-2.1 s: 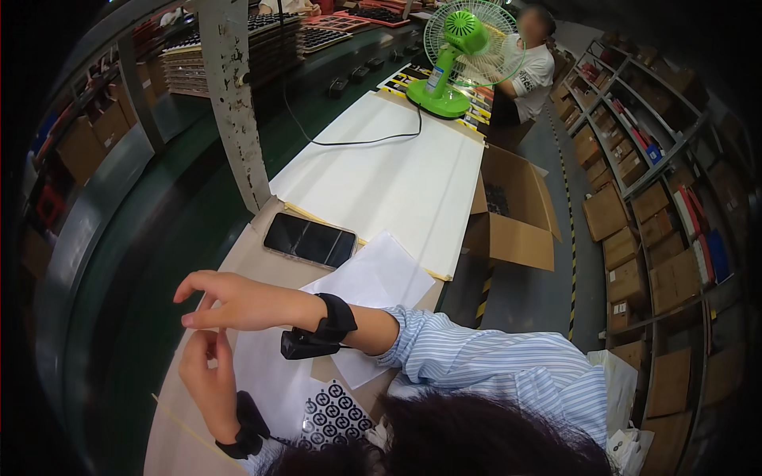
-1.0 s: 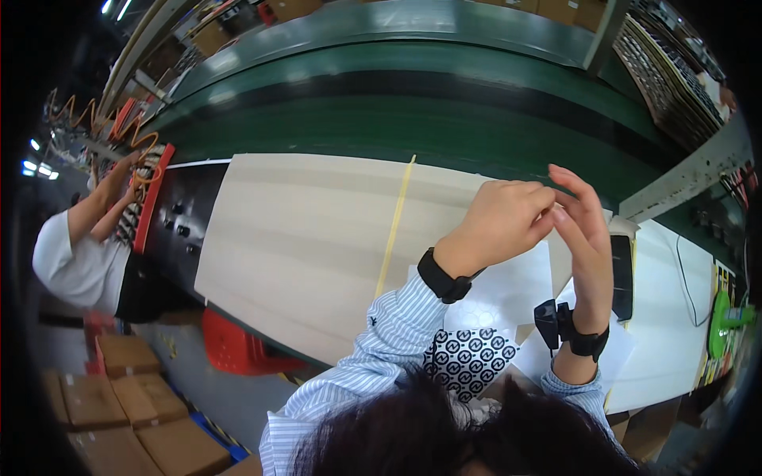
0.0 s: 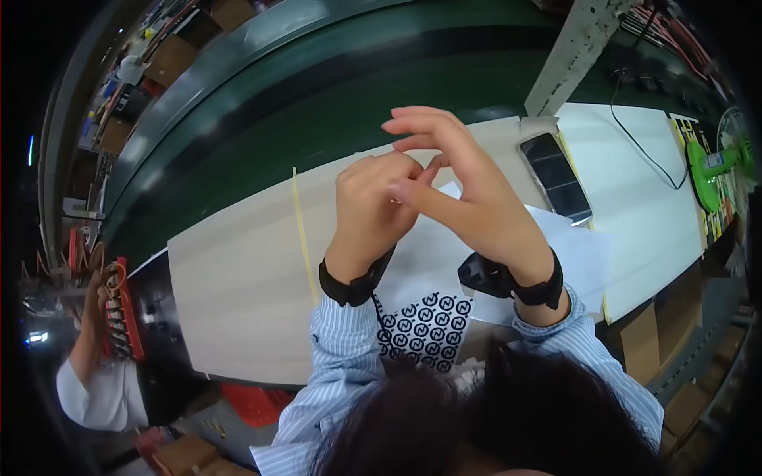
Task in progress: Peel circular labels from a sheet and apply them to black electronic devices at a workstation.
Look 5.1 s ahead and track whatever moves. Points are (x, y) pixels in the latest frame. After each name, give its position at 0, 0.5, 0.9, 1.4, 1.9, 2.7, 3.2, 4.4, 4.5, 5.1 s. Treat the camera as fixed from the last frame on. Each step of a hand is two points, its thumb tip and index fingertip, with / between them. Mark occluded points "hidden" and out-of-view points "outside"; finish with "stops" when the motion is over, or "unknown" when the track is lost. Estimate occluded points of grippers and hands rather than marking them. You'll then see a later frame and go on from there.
full sheet of round black labels: (423, 331) (423, 331) (423, 331) (423, 331) (423, 331) (412, 313) (398, 302) stops
blank white backing sheet: (423, 256) (423, 256) (423, 256) (423, 256) (423, 256) (410, 233) (448, 196) (231, 372) (231, 460) (364, 385)
blank white backing sheet: (524, 268) (524, 268) (524, 268) (524, 268) (524, 268) (524, 268) (524, 268) (228, 368) (224, 454) (364, 385)
blank white backing sheet: (583, 262) (583, 262) (583, 262) (583, 262) (583, 262) (583, 262) (564, 277) (237, 382) (230, 459) (364, 385)
left hand: (414, 181)/(400, 185) (417, 175)/(400, 182) (418, 170)/(399, 173) (425, 178)/(402, 174) (339, 188)/(324, 183) (400, 280)/(406, 255) (427, 266)/(432, 244) (246, 370)/(241, 367) (206, 425)/(200, 424) (365, 386)/(365, 391)
right hand: (383, 196)/(377, 129) (381, 193)/(376, 130) (402, 145)/(404, 103) (423, 96)/(390, 123) (361, 178)/(364, 173) (516, 246)/(501, 211) (554, 313)/(568, 265) (641, 285)/(653, 252) (632, 264)/(630, 231) (542, 275)/(534, 252)

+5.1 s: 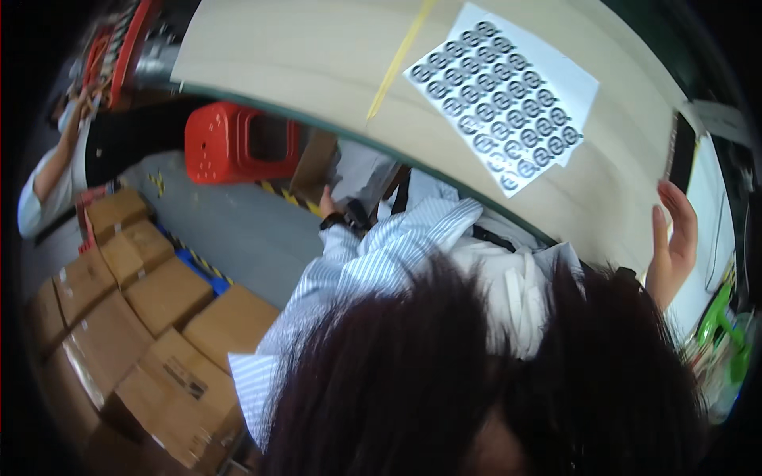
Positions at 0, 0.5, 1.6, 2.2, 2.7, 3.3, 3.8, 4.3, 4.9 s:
full sheet of round black labels: (494, 105) (494, 105) (586, 155) (569, 159) (571, 155) (576, 162) stops
nearly empty label sheet: (554, 77) (554, 77) (498, 71) (480, 66) (487, 63) (511, 95) stops
black charging case with yellow interior: hidden hidden hidden hidden hidden (671, 35) (730, 130) (731, 139) (722, 136)
round black logo label: hidden hidden hidden hidden (566, 98) (656, 113) (737, 154) (729, 144) (727, 146)
left hand: (339, 192)/(334, 197) (345, 80)/(330, 34) (516, 180)/(554, 152) (505, 152)/(563, 123) (508, 152)/(562, 122) (652, 36)/(649, 11) unknown
right hand: (662, 209)/(669, 186) (582, 102)/(578, 87) (586, 109)/(588, 94) (572, 106)/(580, 98) (561, 103)/(569, 102) (661, 116)/(668, 119) unknown

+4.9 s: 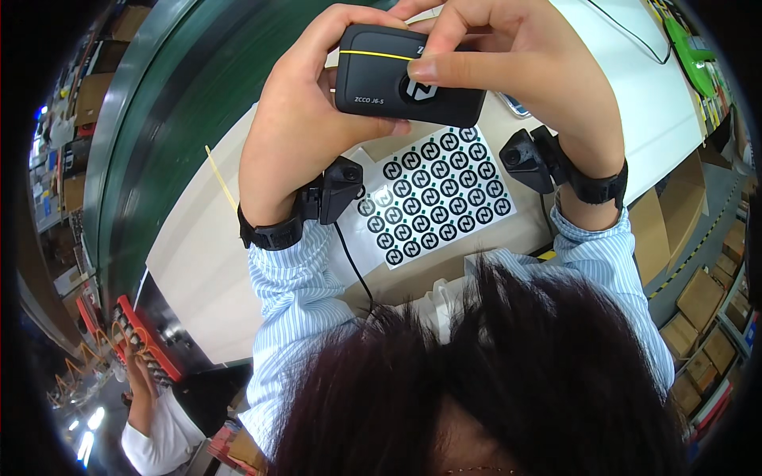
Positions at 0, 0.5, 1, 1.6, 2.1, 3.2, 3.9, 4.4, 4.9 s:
black charging case with yellow interior: (410, 76) (413, 65) (391, 52) (355, 38) (334, 87) (180, 186) stops
black charging case with yellow interior: outside outside outside outside outside (288, 16) (277, 66) (309, 123) (307, 110)
round black logo label: (420, 84) (415, 81) (397, 71) (392, 57) (358, 88) hidden hidden hidden hidden
round black logo label: (355, 193) (355, 193) (355, 193) (355, 193) (355, 193) (360, 190) (328, 167) (234, 241) (230, 233)
left hand: (404, 130)/(394, 23) (405, 125)/(389, 19) (399, 127)/(356, 3) (395, 107)/outside (359, 75)/(330, 25) (276, 31)/(259, 16) (269, 121)/(224, 51) (318, 225)/(230, 114) (316, 205)/(240, 94)
right hand: (418, 74)/(437, 71) (419, 72)/(436, 66) (387, 35)/outside (394, 32)/outside (410, 31)/(419, 9) (368, 189)/(365, 176) (355, 133)/(368, 123) (259, 178)/(285, 157) (253, 168)/(283, 153)

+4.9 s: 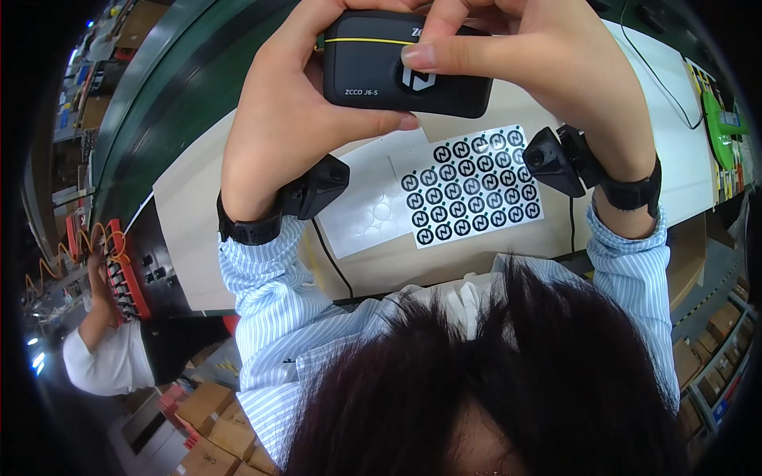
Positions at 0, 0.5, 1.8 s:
black charging case with yellow interior: (407, 64) (391, 79) (311, 116)
round black logo label: (418, 75) (409, 93) (323, 133)
left hand: (427, 125)/(398, 11) (411, 130)/(386, 26) (294, 124)/(263, 75)
right hand: (411, 60)/(435, 64) (432, 76)/(414, 1) (440, 145)/(441, 139)

